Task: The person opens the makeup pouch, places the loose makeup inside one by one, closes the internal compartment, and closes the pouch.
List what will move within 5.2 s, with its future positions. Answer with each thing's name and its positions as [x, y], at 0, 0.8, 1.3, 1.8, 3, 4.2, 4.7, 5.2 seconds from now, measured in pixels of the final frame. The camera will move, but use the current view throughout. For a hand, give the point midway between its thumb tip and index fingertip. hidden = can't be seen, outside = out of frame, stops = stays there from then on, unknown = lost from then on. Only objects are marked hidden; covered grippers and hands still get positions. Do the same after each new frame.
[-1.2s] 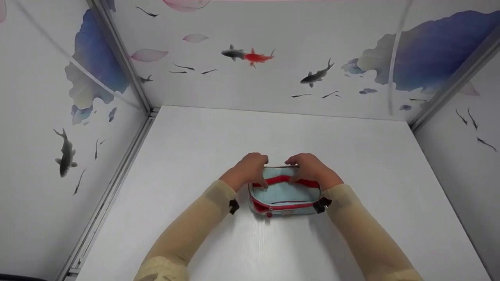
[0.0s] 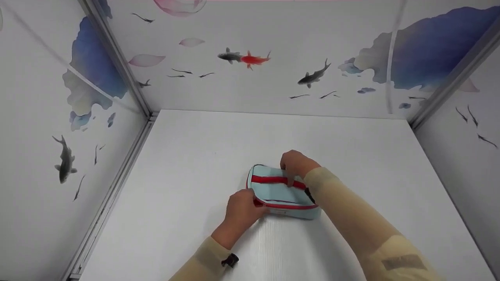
left hand: [268, 205] [265, 208] [258, 206] [251, 201] [246, 184] [247, 174] [251, 169] [255, 166]

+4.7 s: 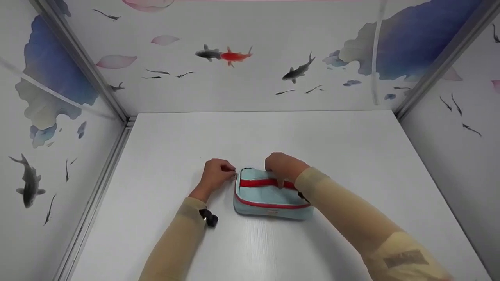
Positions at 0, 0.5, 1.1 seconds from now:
left hand: [239, 172] [243, 169] [252, 165]

